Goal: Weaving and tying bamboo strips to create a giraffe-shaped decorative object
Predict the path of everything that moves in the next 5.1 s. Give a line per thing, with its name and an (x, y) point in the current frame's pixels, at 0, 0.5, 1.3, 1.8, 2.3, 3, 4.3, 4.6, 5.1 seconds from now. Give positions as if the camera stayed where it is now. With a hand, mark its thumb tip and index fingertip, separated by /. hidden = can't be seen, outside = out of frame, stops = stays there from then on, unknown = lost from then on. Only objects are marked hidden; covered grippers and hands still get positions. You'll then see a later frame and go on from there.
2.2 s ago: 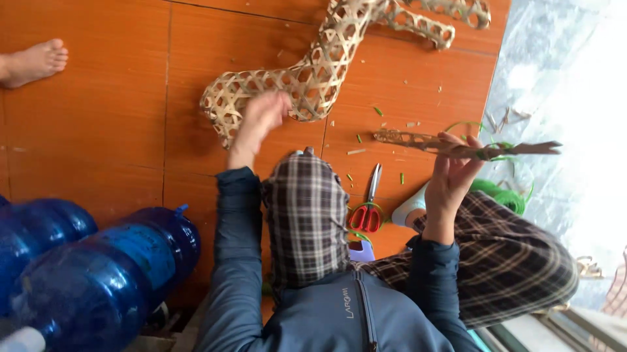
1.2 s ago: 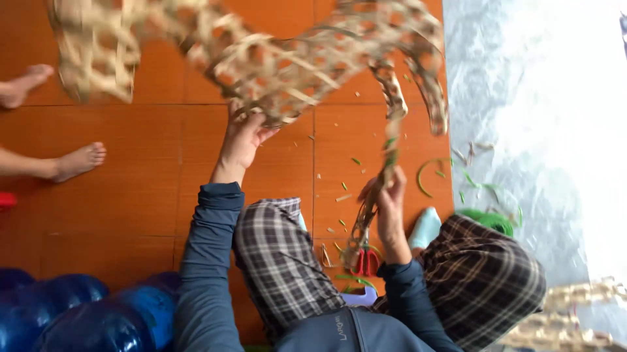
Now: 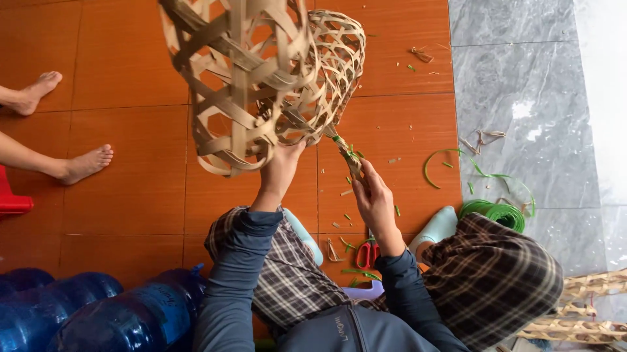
woven bamboo giraffe body: (304, 88) (331, 107) (325, 114) (327, 111) (316, 103) (318, 101) (328, 118) (335, 121) (337, 123)
narrow woven bamboo leg: (355, 168) (337, 190) (351, 192) (352, 195) (348, 194) (347, 191) (340, 197) (339, 202) (339, 203)
red-handled scissors: (368, 249) (368, 249) (376, 232) (375, 228) (375, 228) (375, 228) (383, 221) (408, 213) (396, 214)
left hand: (310, 142)/(287, 123) (332, 158)/(314, 137) (322, 150)/(290, 119) (318, 154)/(290, 119) (317, 155)/(289, 124) (321, 149)/(296, 133) (320, 156)/(287, 118) (313, 153)/(307, 141) (312, 160)/(287, 113)
right hand: (352, 182)/(361, 159) (346, 164)/(348, 150) (377, 250)/(385, 242) (371, 167)/(373, 161) (330, 129)/(335, 119) (334, 120)/(335, 125) (384, 239)/(389, 227) (394, 215)/(389, 228) (392, 233)/(396, 230)

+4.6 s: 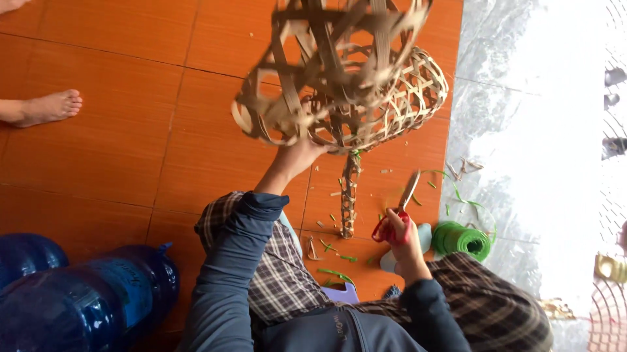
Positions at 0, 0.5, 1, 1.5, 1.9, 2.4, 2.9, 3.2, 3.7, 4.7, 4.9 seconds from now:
woven bamboo giraffe body: (358, 108) (359, 109) (356, 108) (360, 108) (364, 109) (366, 112) (370, 115) (370, 115) (372, 118) (369, 106) (365, 111)
narrow woven bamboo leg: (349, 193) (348, 194) (346, 195) (344, 194) (348, 198) (349, 202) (350, 203) (352, 204) (355, 204) (361, 195) (360, 199)
red-handled scissors: (401, 210) (403, 212) (380, 176) (381, 173) (378, 172) (375, 176) (377, 178) (379, 177) (382, 179) (394, 205) (395, 208)
left hand: (330, 137)/(325, 123) (327, 144)/(309, 88) (325, 152)/(309, 102) (321, 149)/(303, 110) (327, 145)/(319, 138) (329, 143)/(327, 145) (323, 137)/(326, 145) (318, 133)/(322, 142) (308, 132)/(312, 141) (339, 148)/(323, 123) (332, 146)/(313, 97)
right hand: (389, 210)/(382, 223) (405, 232)/(404, 229) (390, 186)/(379, 194) (393, 178)/(374, 185) (382, 181)/(365, 183) (368, 187)/(374, 188) (368, 185)/(370, 186) (369, 186)/(372, 187) (366, 186)/(370, 188) (379, 215)/(389, 200) (381, 224)/(390, 203)

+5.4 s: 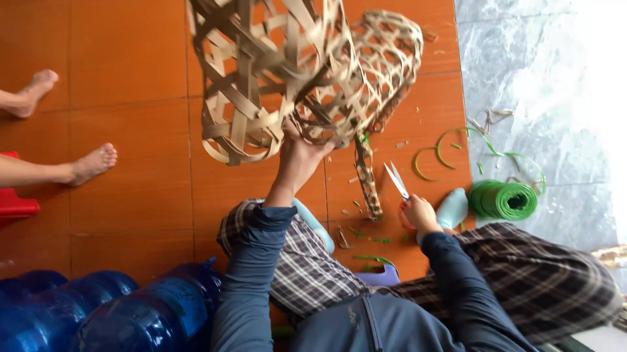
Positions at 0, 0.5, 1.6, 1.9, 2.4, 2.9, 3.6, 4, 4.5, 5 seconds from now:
woven bamboo giraffe body: (338, 93) (337, 97) (340, 100) (328, 108) (314, 98) (320, 85) (349, 127) (351, 126) (350, 116) (344, 119)
narrow woven bamboo leg: (366, 176) (364, 173) (365, 176) (360, 158) (359, 135) (355, 151) (355, 205) (361, 204) (359, 202) (356, 198)
short curved green tie strip: (416, 160) (416, 160) (416, 160) (416, 160) (416, 160) (416, 160) (416, 160) (416, 160) (416, 160) (445, 163)
left hand: (339, 140)/(300, 110) (337, 145)/(330, 126) (331, 144)/(306, 114) (337, 144)/(316, 121) (340, 123)/(296, 100) (318, 126)/(291, 102) (320, 151)/(323, 156) (326, 148)/(335, 157) (332, 139)/(332, 148) (325, 140)/(323, 149)
right hand: (404, 203)/(409, 201) (366, 164)/(361, 154) (370, 151)/(357, 149) (341, 155)/(360, 137) (342, 135)/(348, 117) (337, 162)/(350, 147) (334, 162)/(337, 162) (338, 152)/(338, 163) (334, 166)/(341, 153) (421, 179)/(439, 171)

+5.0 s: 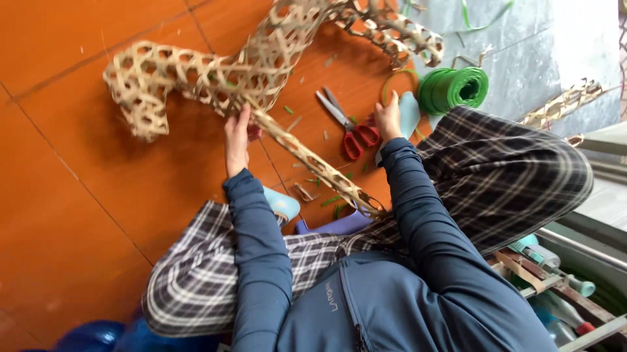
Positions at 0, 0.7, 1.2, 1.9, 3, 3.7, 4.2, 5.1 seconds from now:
woven bamboo giraffe body: (260, 68) (275, 70) (273, 82) (274, 70) (293, 94) (300, 91) (300, 93) (297, 82)
narrow woven bamboo leg: (309, 159) (312, 160) (314, 166) (315, 157) (327, 170) (330, 183) (332, 188) (324, 184)
short curved green tie strip: (389, 80) (262, 67) (264, 109) (256, 114) (272, 133) (276, 130) (277, 128) (280, 111)
left hand: (247, 104)/(251, 113) (254, 105)/(258, 116) (244, 107)/(248, 107) (268, 130)/(267, 120) (269, 111)/(275, 117) (288, 119)/(288, 116) (281, 121)/(280, 121) (262, 109)/(260, 122)
right hand: (369, 105)/(385, 89) (303, 100)/(301, 98) (311, 105)/(312, 102) (285, 102)/(287, 104) (295, 127)/(290, 127) (284, 124)/(278, 120) (284, 126)/(277, 119) (279, 112)/(281, 105)

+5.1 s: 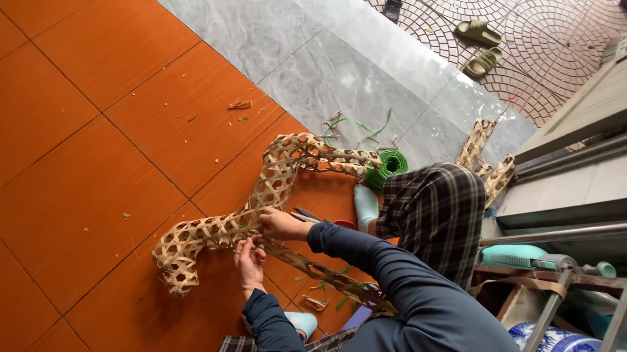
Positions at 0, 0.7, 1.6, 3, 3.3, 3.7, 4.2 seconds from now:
woven bamboo giraffe body: (263, 203) (266, 210) (267, 210) (273, 206) (273, 206) (265, 221) (260, 231)
narrow woven bamboo leg: (321, 274) (329, 277) (337, 276) (321, 286) (321, 286) (321, 286) (321, 294)
short curved green tie strip: (257, 227) (251, 233) (268, 238) (259, 253) stops
long green tie strip: (370, 132) (370, 132) (370, 132) (370, 132) (370, 132) (366, 125) (329, 138)
left hand: (249, 234)/(250, 245) (259, 236)/(265, 234) (273, 238)/(268, 239) (243, 250)/(253, 261) (225, 266)/(227, 269) (232, 260)/(226, 273) (237, 245)/(222, 256)
right hand: (263, 232)/(263, 226) (265, 240)/(258, 238) (276, 244)/(272, 241) (313, 130)/(311, 136) (346, 160)/(349, 162) (345, 142)/(337, 143) (334, 111)/(328, 106)

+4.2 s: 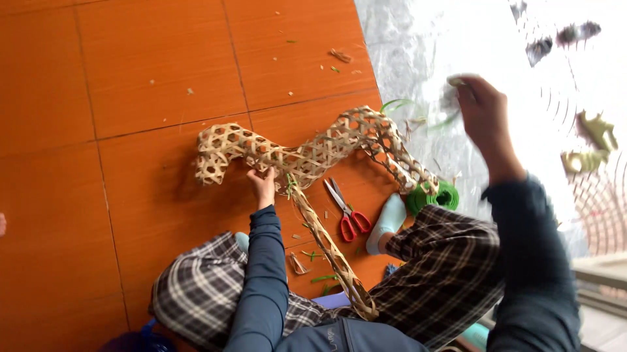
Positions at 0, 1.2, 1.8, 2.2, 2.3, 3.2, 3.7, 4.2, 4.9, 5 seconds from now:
woven bamboo giraffe body: (306, 161) (300, 121) (287, 132) (285, 139) (283, 140) (287, 138) (295, 131) (311, 140) (372, 154) (374, 157)
narrow woven bamboo leg: (325, 244) (312, 237) (298, 249) (291, 246) (288, 244) (295, 249) (311, 244) (350, 252) (450, 281) (454, 285)
long green tie strip: (436, 112) (326, 220) (301, 257) (285, 261) (284, 269) (312, 204) (326, 195) (347, 236) (378, 239) (379, 242)
left hand: (272, 163)/(253, 164) (294, 144)/(279, 135) (271, 135)/(262, 132) (264, 134)/(277, 140) (262, 134)/(275, 135) (268, 137)/(281, 130) (271, 136)/(284, 129) (263, 141)/(275, 142) (246, 140)/(249, 144) (245, 143)/(244, 139)
right hand: (452, 91)/(450, 83) (299, 143)/(292, 121) (282, 149)/(278, 134) (282, 154)/(278, 139) (282, 158)/(280, 139) (326, 143)/(332, 141) (316, 140)/(319, 141) (285, 144)/(276, 138) (273, 150)/(263, 143) (274, 153)/(264, 143)

